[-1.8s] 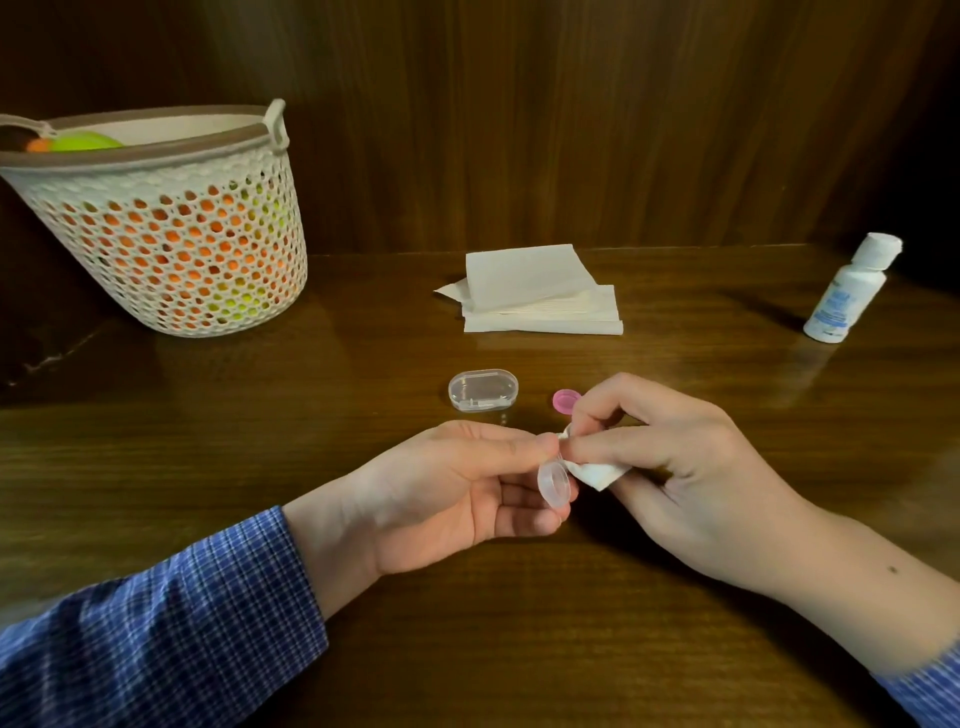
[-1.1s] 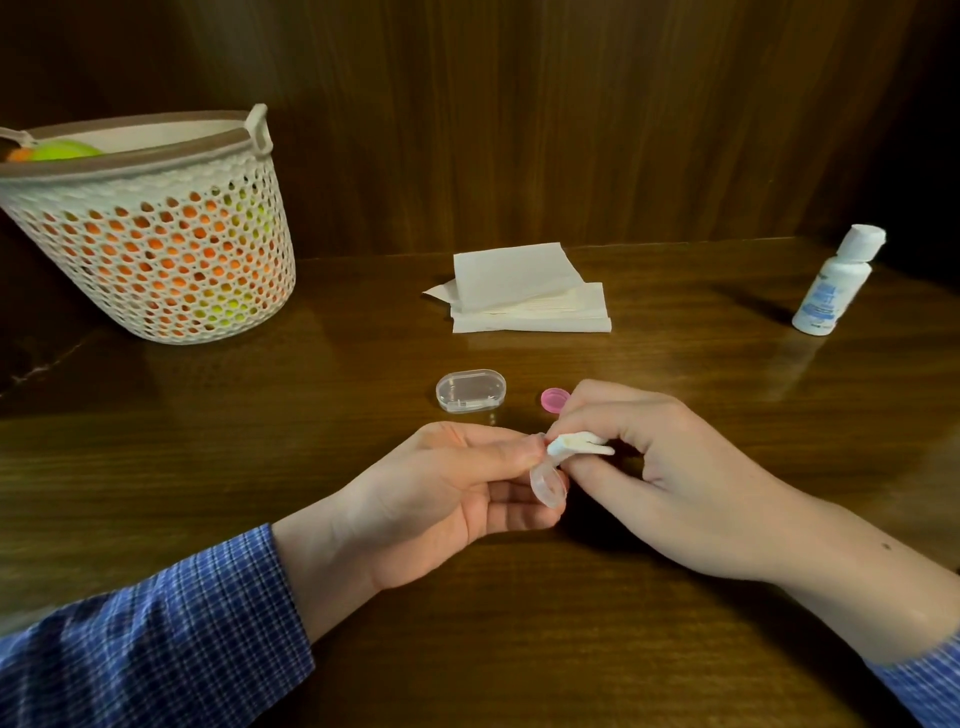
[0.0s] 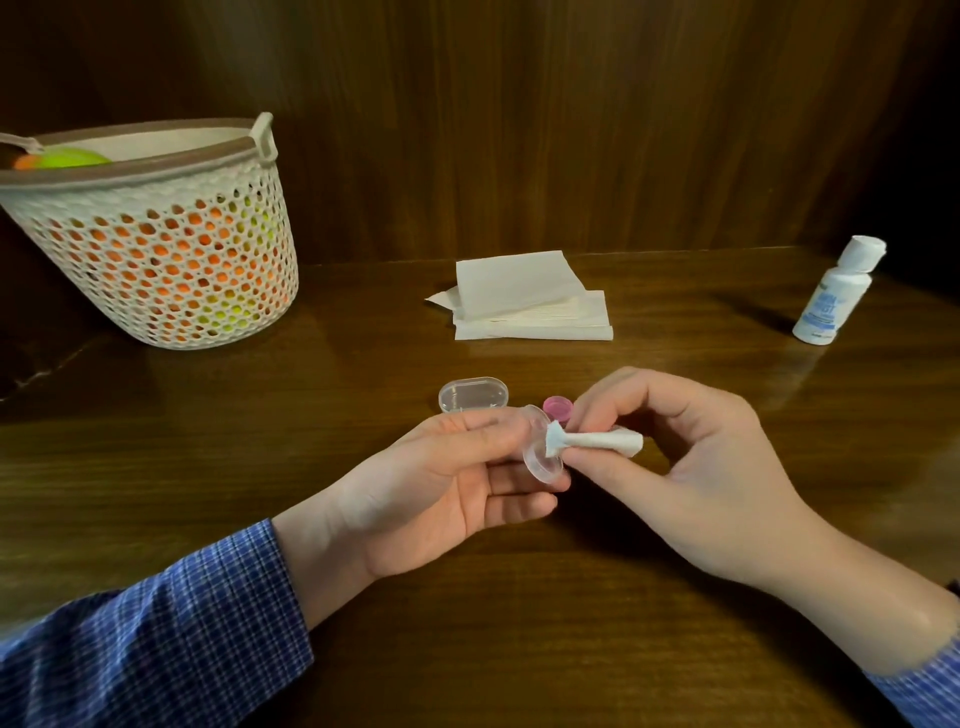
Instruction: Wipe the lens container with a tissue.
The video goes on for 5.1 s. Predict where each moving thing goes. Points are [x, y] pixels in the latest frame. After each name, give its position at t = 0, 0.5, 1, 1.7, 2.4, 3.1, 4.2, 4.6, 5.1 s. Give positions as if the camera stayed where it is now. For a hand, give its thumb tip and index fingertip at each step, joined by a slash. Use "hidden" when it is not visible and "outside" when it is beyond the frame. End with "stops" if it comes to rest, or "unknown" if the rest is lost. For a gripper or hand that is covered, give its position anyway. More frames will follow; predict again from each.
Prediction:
small folded white tissue: [593, 440] [590, 446] [592, 446] [592, 450] [599, 455] [616, 419] [586, 443] [575, 470] [579, 464]
left hand: [537, 423]/[574, 431] [528, 415]/[567, 429] [542, 428]/[576, 437] [545, 450]/[570, 444] [554, 475]/[572, 456] [542, 452]/[568, 453] [540, 435]/[571, 446] [540, 450]/[571, 457] [540, 433]/[576, 447]
right hand: [570, 447]/[567, 431] [563, 449]/[541, 451] [558, 452]/[544, 457] [574, 452]/[554, 450] [559, 472]/[570, 482] [574, 424]/[572, 428] [564, 449]/[544, 440] [556, 480]/[528, 468] [561, 459]/[542, 440]

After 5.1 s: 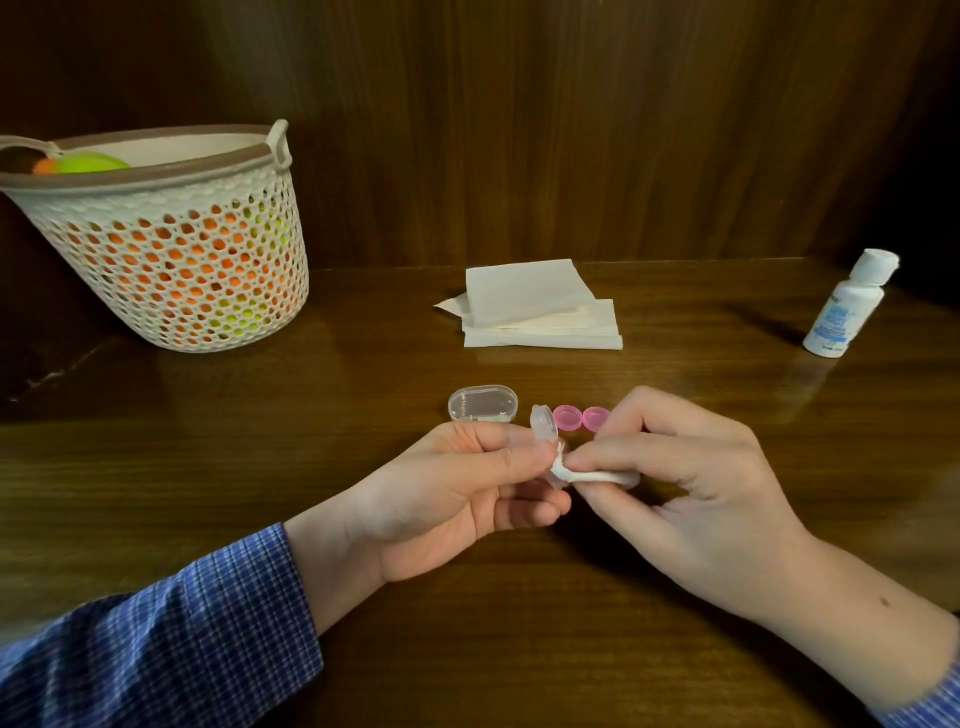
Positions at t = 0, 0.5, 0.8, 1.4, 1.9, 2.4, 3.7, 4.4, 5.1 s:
clear double-well contact lens case: [549, 443] [547, 442] [547, 448] [568, 444] [588, 495] [578, 486] [555, 453] [560, 469] [554, 458]
small folded white tissue: [591, 476] [579, 472] [578, 486] [589, 457] [599, 480] [597, 451] [600, 422] [594, 456] [579, 457]
left hand: [553, 444]/[588, 459] [552, 452]/[585, 461] [551, 466]/[578, 468] [567, 473]/[578, 432] [563, 474]/[578, 451] [565, 474]/[580, 408] [559, 451]/[583, 437] [554, 448]/[588, 457] [550, 435]/[577, 438]
right hand: [573, 470]/[555, 451] [573, 480]/[547, 468] [563, 493]/[535, 487] [573, 469]/[544, 481] [582, 476]/[536, 479] [563, 468]/[558, 491] [586, 435]/[571, 421] [570, 452]/[552, 451] [571, 449]/[556, 439]

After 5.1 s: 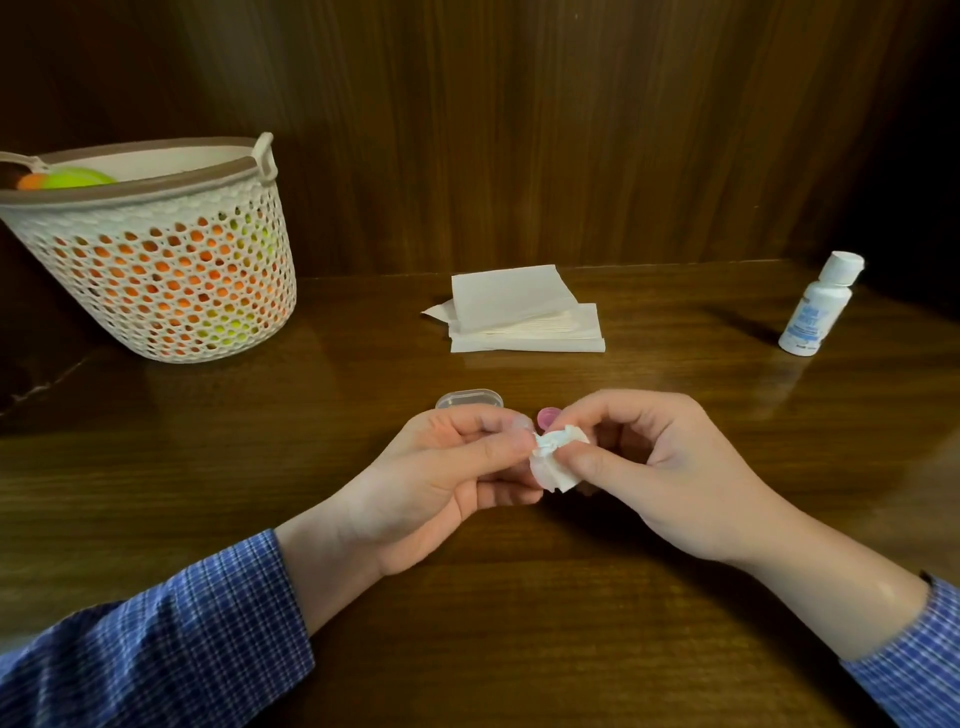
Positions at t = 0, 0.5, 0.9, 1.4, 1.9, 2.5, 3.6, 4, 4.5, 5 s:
clear double-well contact lens case: [535, 458] [528, 434] [537, 438] [536, 451] [535, 460] [541, 490] [534, 478] [538, 481] stops
small folded white tissue: [559, 456] [561, 453] [571, 461] [567, 452] [564, 456] [562, 484] [573, 470] [585, 421] [570, 440] [567, 451]
left hand: [531, 436]/[558, 439] [544, 443]/[530, 407] [541, 452]/[532, 406] [534, 435]/[555, 435] [538, 435]/[576, 442] [542, 446]/[582, 465] [547, 444]/[576, 467] [548, 446]/[576, 456] [546, 460]/[556, 475] [544, 452]/[571, 469]
right hand: [552, 450]/[537, 440] [556, 462]/[544, 457] [563, 473]/[539, 450] [562, 448]/[542, 446] [561, 447]/[529, 435] [557, 468]/[532, 473] [559, 466]/[553, 458] [573, 427]/[565, 418] [568, 441]/[550, 433] [568, 444]/[541, 442]

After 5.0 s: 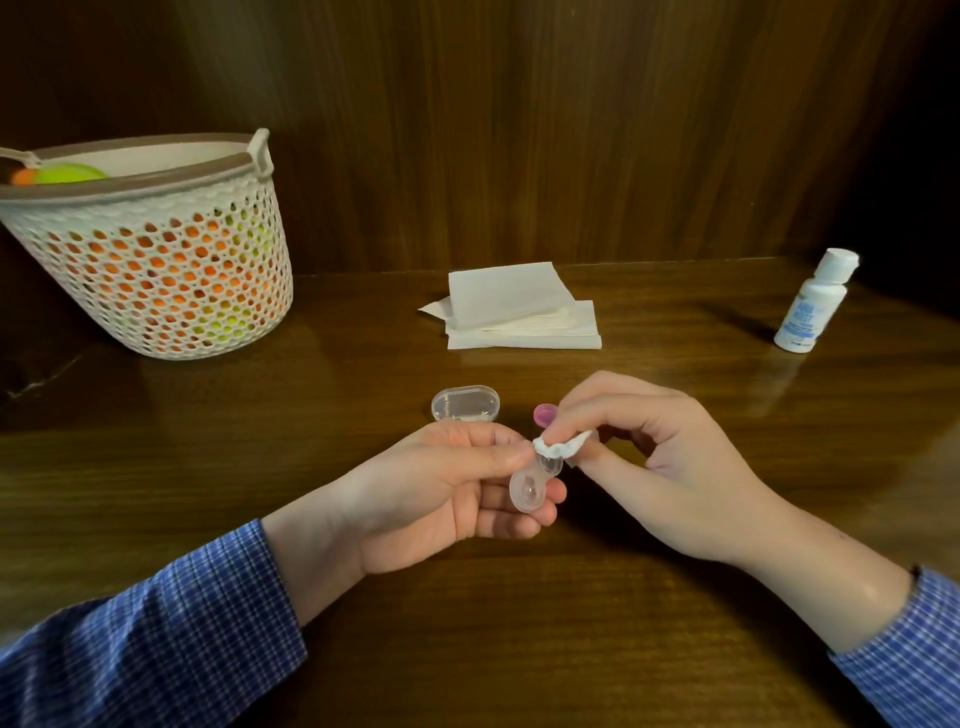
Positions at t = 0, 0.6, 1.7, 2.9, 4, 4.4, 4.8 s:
clear double-well contact lens case: [537, 476] [539, 475] [453, 510] [495, 496] stops
small folded white tissue: [562, 446] [561, 439] [603, 396] [642, 350] [575, 391] [584, 413] [573, 420]
pink lens case cap: hidden hidden [578, 419] [588, 406] [537, 412] [553, 432] [552, 435]
left hand: [540, 447]/[567, 464] [537, 462]/[560, 457] [477, 490]/[472, 412] [605, 410]/[609, 339] [545, 437]/[524, 378] [547, 448]/[562, 413] [542, 436]/[574, 440]
right hand: [564, 439]/[537, 437] [563, 433]/[533, 432] [593, 401]/[585, 381] [626, 353]/[614, 353] [552, 421]/[553, 402] [552, 431]/[557, 413] [560, 424]/[548, 384]

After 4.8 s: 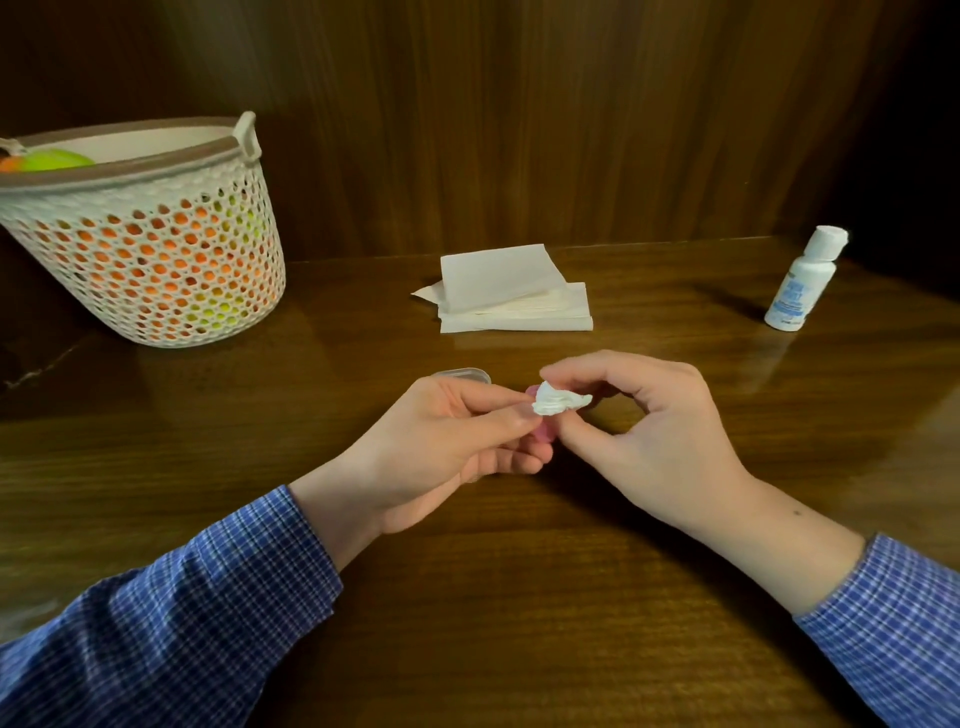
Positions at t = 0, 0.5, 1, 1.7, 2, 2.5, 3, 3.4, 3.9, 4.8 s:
small folded white tissue: [559, 399] [587, 371] [566, 386] [583, 368] [578, 374] [569, 382] [579, 363] [570, 370] [584, 389] [566, 407]
left hand: [529, 415]/[561, 419] [550, 438]/[560, 381] [534, 422]/[554, 411] [556, 442]/[560, 387] [547, 426]/[560, 398] [539, 403]/[569, 427] [553, 411]/[569, 399] [544, 409]/[568, 400] [535, 407]/[558, 396] [529, 412]/[553, 404]
right hand: [547, 403]/[534, 364] [546, 390]/[559, 359] [546, 403]/[556, 356] [547, 393]/[557, 358] [545, 395]/[566, 357] [552, 396]/[547, 379] [559, 385]/[556, 376] [557, 388]/[552, 375] [564, 406]/[543, 393] [552, 412]/[528, 410]

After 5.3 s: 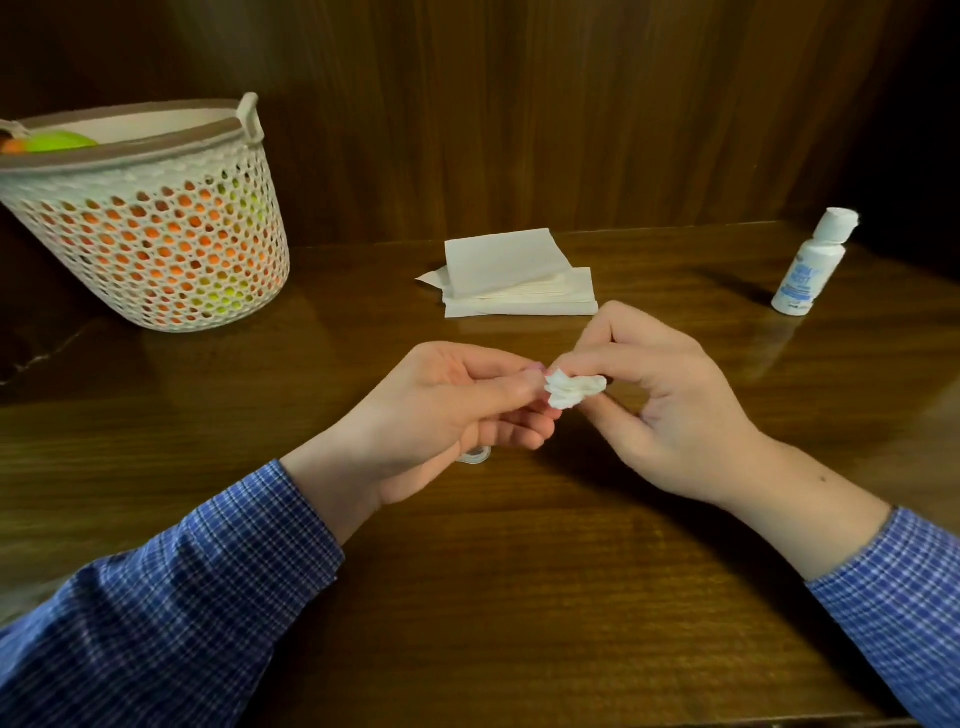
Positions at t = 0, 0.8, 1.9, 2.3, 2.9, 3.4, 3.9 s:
small folded white tissue: [573, 389] [576, 356] [605, 332] [605, 329] [582, 357] [576, 361] [584, 353]
pink lens case cap: [537, 374] [448, 367] hidden hidden hidden hidden hidden
left hand: [532, 385]/[565, 384] [451, 384]/[456, 348] [479, 364]/[486, 326] [558, 375]/[553, 368] [540, 409]/[539, 347] [545, 395]/[537, 320] [549, 391]/[543, 346]
right hand: [558, 388]/[534, 380] [564, 378]/[546, 383] [585, 349]/[582, 346] [590, 343]/[579, 348] [560, 376]/[549, 362] [559, 382]/[543, 381] [564, 369]/[549, 361]

